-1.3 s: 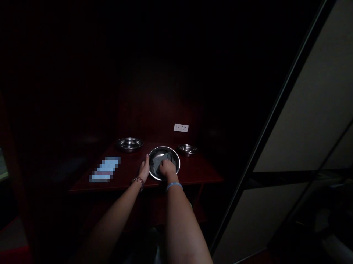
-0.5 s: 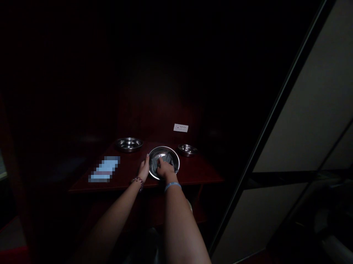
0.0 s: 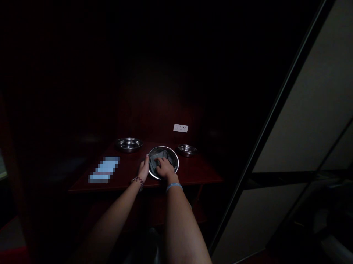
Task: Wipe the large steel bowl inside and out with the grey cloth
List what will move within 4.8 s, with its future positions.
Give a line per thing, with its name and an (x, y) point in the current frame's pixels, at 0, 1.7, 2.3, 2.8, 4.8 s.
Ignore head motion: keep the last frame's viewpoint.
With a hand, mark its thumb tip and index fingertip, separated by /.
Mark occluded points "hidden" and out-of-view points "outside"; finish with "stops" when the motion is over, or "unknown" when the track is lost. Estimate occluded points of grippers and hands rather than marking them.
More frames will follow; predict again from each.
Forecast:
right hand: (157, 167)/(154, 159) (155, 164)/(152, 163) (156, 165)/(159, 155) (157, 164)/(160, 154) (157, 163)/(158, 158)

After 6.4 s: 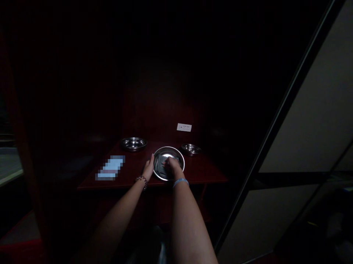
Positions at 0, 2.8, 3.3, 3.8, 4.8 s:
grey cloth: (164, 169) (175, 170) (167, 175) (167, 177) (162, 185)
right hand: (168, 159)/(162, 158) (173, 183)/(168, 173) (166, 187)/(161, 175) (163, 186)/(159, 176) (156, 196)/(153, 183)

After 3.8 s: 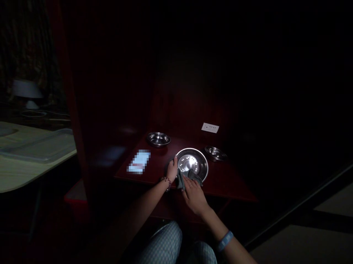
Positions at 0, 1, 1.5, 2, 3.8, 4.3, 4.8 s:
grey cloth: (188, 180) (182, 186) (183, 184) (183, 182) (190, 167) (193, 177) (191, 162)
right hand: (183, 188)/(180, 177) (176, 195)/(174, 183) unknown

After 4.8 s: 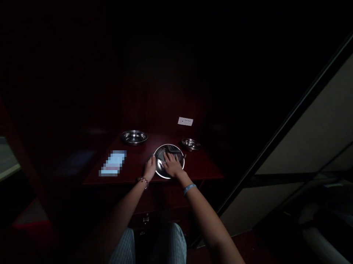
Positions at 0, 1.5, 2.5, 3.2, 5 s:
large steel bowl: (169, 161) (177, 147) (162, 162) hidden (160, 162)
grey cloth: (170, 155) (186, 158) (184, 163) (163, 159) (165, 164)
left hand: (156, 152)/(159, 159) (145, 149)/(155, 150) (148, 150)/(149, 158) unknown
right hand: (161, 162)/(163, 153) (182, 157)/(178, 155) (187, 157)/(183, 156) (152, 171)/(147, 161) (157, 167)/(157, 155)

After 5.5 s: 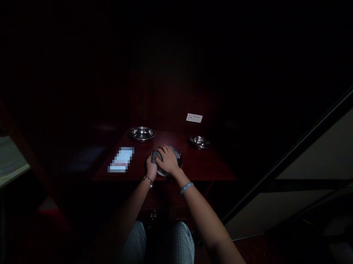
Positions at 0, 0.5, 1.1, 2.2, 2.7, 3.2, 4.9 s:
grey cloth: (163, 158) (173, 152) (177, 164) (164, 158) (166, 153) (174, 159) (168, 160)
right hand: (156, 156)/(154, 150) (167, 147)/(167, 145) (176, 156)/(177, 150) (155, 156)/(154, 148) (159, 148)/(160, 146) (173, 151)/(173, 149) (157, 161)/(157, 149)

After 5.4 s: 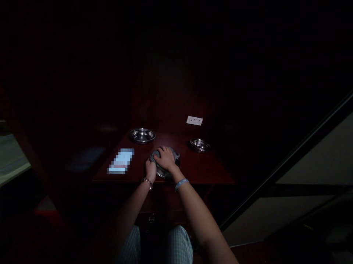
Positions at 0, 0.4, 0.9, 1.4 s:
grey cloth: (163, 157) (167, 153) (173, 156) (174, 161)
right hand: (154, 154)/(154, 149) (160, 147)/(161, 147) (169, 149)/(167, 147) (172, 152)/(172, 148)

